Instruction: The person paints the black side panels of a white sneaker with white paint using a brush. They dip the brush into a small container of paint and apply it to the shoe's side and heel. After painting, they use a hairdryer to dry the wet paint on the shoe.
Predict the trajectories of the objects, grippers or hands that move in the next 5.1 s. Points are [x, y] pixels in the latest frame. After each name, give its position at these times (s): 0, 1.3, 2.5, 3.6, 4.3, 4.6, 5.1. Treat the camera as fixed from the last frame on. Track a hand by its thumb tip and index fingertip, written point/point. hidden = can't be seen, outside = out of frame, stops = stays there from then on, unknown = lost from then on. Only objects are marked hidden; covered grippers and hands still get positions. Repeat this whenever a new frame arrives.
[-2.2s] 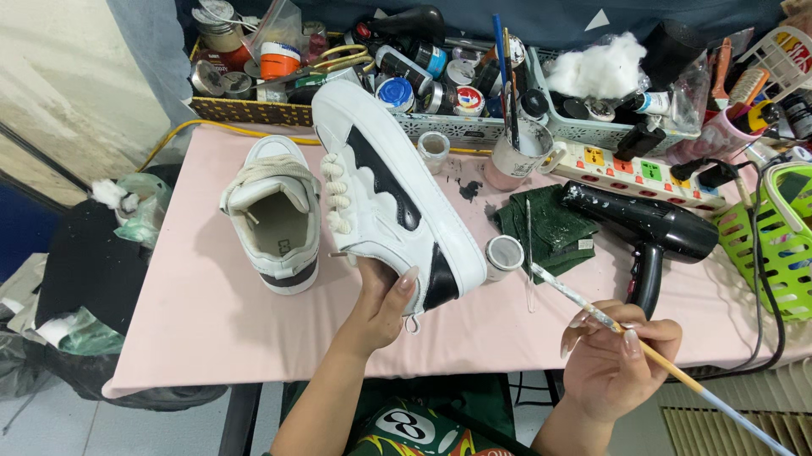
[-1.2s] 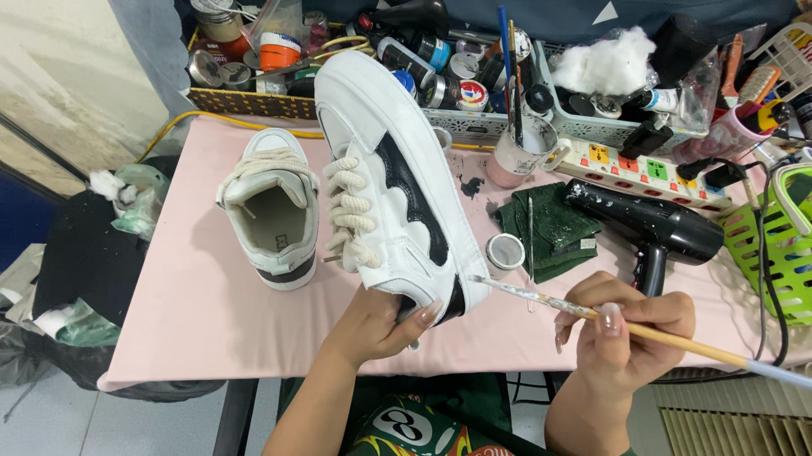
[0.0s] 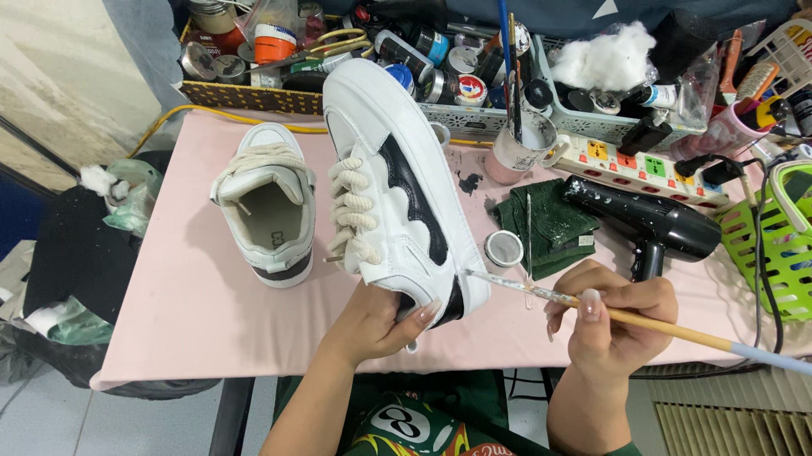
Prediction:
white sneaker with black panels: [401, 193] [404, 199] [422, 226] [404, 245] [423, 231] [416, 228] [417, 220]
long wooden paintbrush with blue end: [644, 323] [610, 366] [683, 361] [604, 354] [640, 358] [668, 370] [695, 371]
left hand: [429, 311]/[428, 296] [430, 305]/[420, 270] [386, 233]/[379, 188] [339, 242]/[368, 217] [398, 248]/[389, 217] [422, 235]/[405, 213] [460, 219]/[435, 186]
right hand: [590, 289]/[614, 294] [555, 326]/[582, 327] [668, 335]/[667, 334] [583, 323]/[593, 324] [631, 330]/[636, 338] [658, 337]/[661, 345] [669, 338]/[683, 338]

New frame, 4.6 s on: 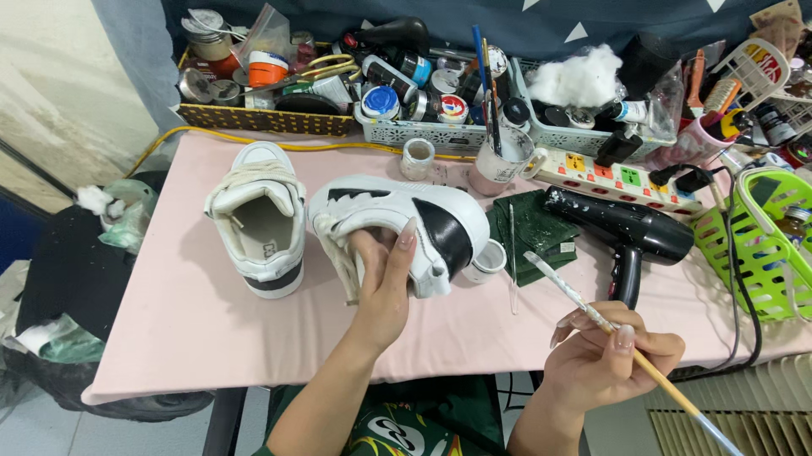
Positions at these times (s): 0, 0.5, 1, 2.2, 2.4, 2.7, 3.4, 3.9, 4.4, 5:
white sneaker with black panels: [401, 231] [401, 222] [423, 205] [426, 219] [444, 221] [479, 216] [425, 223] [428, 217] [424, 220] [407, 211]
white sneaker with black panels: [260, 219] [260, 219] [260, 219] [260, 219] [260, 219] [260, 219] [257, 201] [246, 169] [223, 181] [223, 181]
long wooden paintbrush with blue end: [637, 357] [661, 357] [652, 342] [501, 324] [515, 337] [544, 344] [515, 310] [520, 298] [516, 301] [493, 327]
left hand: [406, 237]/[392, 218] [440, 220]/[418, 192] [432, 163]/[440, 179] [396, 250]/[434, 236] [420, 246]/[462, 232] [450, 248]/[458, 218] [312, 207]/[290, 223] [258, 196]/[239, 189] [249, 224]/[256, 233] [353, 247]/[379, 209]
right hand: [625, 326]/[631, 335] [636, 327]/[650, 327] [622, 306]/[607, 311] [454, 277]/[513, 283] [477, 283]/[529, 293] [522, 292]/[558, 304] [480, 264]/[523, 269] [483, 254]/[524, 262] [481, 261]/[524, 264] [456, 283]/[508, 285]

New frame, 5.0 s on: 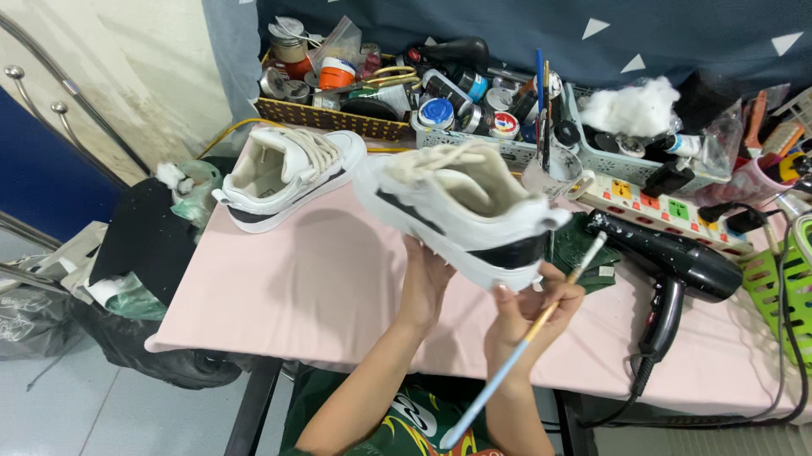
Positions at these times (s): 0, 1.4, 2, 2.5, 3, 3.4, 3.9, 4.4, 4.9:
white sneaker with black panels: [457, 213] [369, 210] [372, 216] [388, 224] [386, 224] [385, 224] stops
long wooden paintbrush with blue end: [530, 333] [657, 328] [657, 333] [610, 339] [611, 331] [599, 330] [594, 329] [593, 334] [594, 341]
left hand: [402, 241]/[428, 209] [357, 253]/[364, 220] [369, 260]/[392, 225] [396, 273]/[405, 235] [395, 269]/[401, 234] [395, 271]/[402, 236] [394, 271]/[395, 235] stops
right hand: [498, 286]/[549, 294] [595, 289]/[588, 294] [646, 312]/[632, 314] [571, 313]/[578, 320] [572, 303]/[579, 311] [560, 296]/[571, 306] [552, 292]/[562, 302] [549, 296]/[562, 307] [552, 297]/[565, 309]

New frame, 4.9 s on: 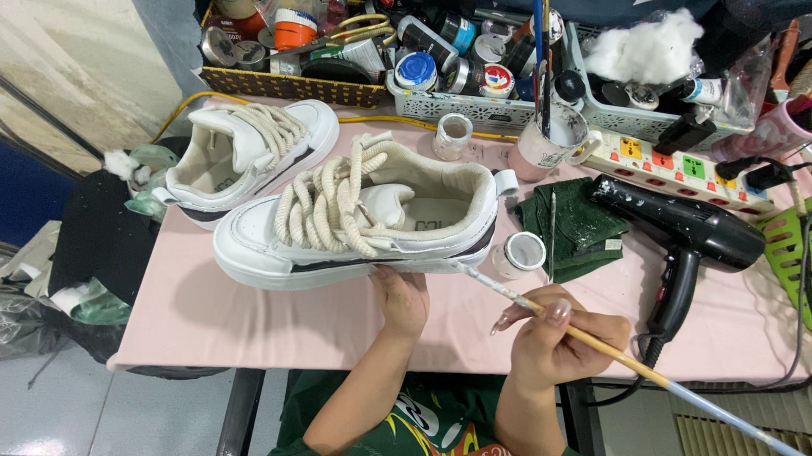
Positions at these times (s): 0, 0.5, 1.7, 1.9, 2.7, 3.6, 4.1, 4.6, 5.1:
long wooden paintbrush with blue end: [614, 353] [617, 356] [640, 365] [636, 368] [624, 371] [627, 374] [623, 376] [615, 373] [590, 373]
left hand: [376, 268]/[375, 221] [378, 267]/[376, 224] [364, 272]/[381, 225] [371, 266]/[380, 224] [361, 273]/[384, 221] [368, 272]/[383, 228] [369, 269]/[384, 229] stops
right hand: [562, 301]/[578, 312] [565, 301]/[580, 314] [598, 329]/[608, 335] [587, 325]/[600, 333] [577, 321]/[592, 332] [587, 320]/[601, 331] [581, 322]/[594, 333] [572, 320]/[588, 331] [551, 325]/[568, 331]

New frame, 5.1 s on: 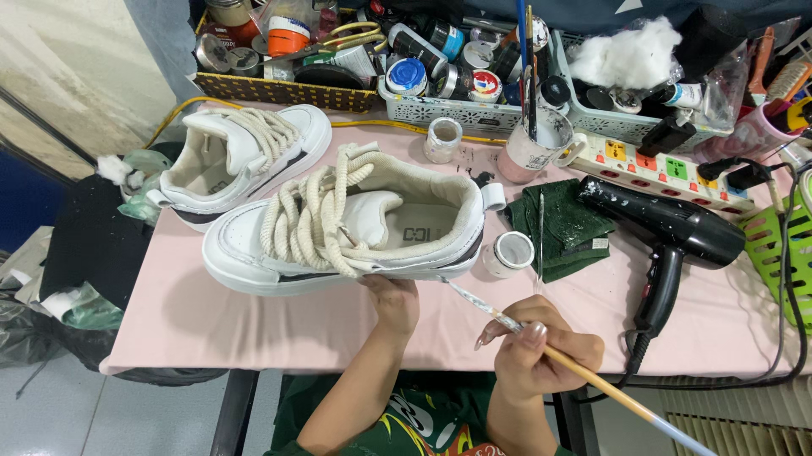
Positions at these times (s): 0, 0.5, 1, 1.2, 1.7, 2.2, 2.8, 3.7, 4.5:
long wooden paintbrush with blue end: [575, 367] [584, 365] [568, 368] [551, 369] [587, 364] [588, 368] [594, 369] [587, 371] [583, 379]
left hand: [360, 278]/[382, 234] [365, 285]/[378, 231] [363, 283]/[377, 233] [365, 283]/[377, 237] [365, 284]/[374, 233] [362, 280]/[384, 233] [361, 273]/[362, 231] [357, 279]/[372, 230] [364, 274]/[364, 234]
right hand: [537, 322]/[554, 328] [546, 312]/[559, 323] [547, 324]/[561, 332] [519, 326]/[540, 329] [561, 315]/[574, 326] [554, 316]/[571, 324] [582, 330]/[593, 338] [570, 328]/[582, 337] [561, 338]/[569, 339]

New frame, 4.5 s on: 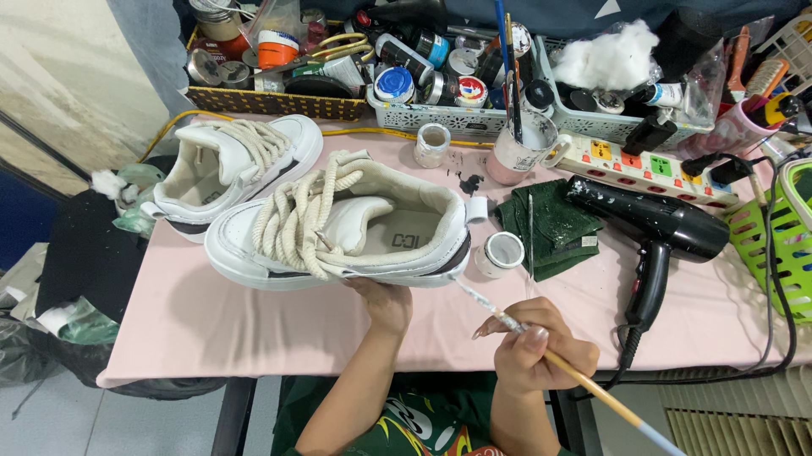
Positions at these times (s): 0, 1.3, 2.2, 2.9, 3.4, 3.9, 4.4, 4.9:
white sneaker with black panels: [339, 224] [390, 200] [376, 203] [400, 236] [389, 267] stops
long wooden paintbrush with blue end: [566, 367] [544, 288] [609, 305] [564, 291] [585, 328] [604, 320] [581, 386] [542, 386]
small white paint jar: [500, 255] [500, 255] [500, 255] [523, 258] [529, 298] [449, 274] [443, 267] [441, 268]
left hand: [357, 277]/[357, 239] [329, 220]/[356, 188] [332, 218]/[357, 190] [355, 227]/[390, 215] [351, 248]/[357, 207] [416, 220]/[476, 242] [410, 216]/[469, 238] [404, 217]/[462, 235]
right hand: [543, 328]/[553, 330] [520, 258]/[553, 253] [593, 262]/[577, 252] [500, 271]/[558, 247] [495, 314]/[569, 280] [637, 325]/[604, 274] [534, 342]/[547, 345] [482, 333]/[492, 330]

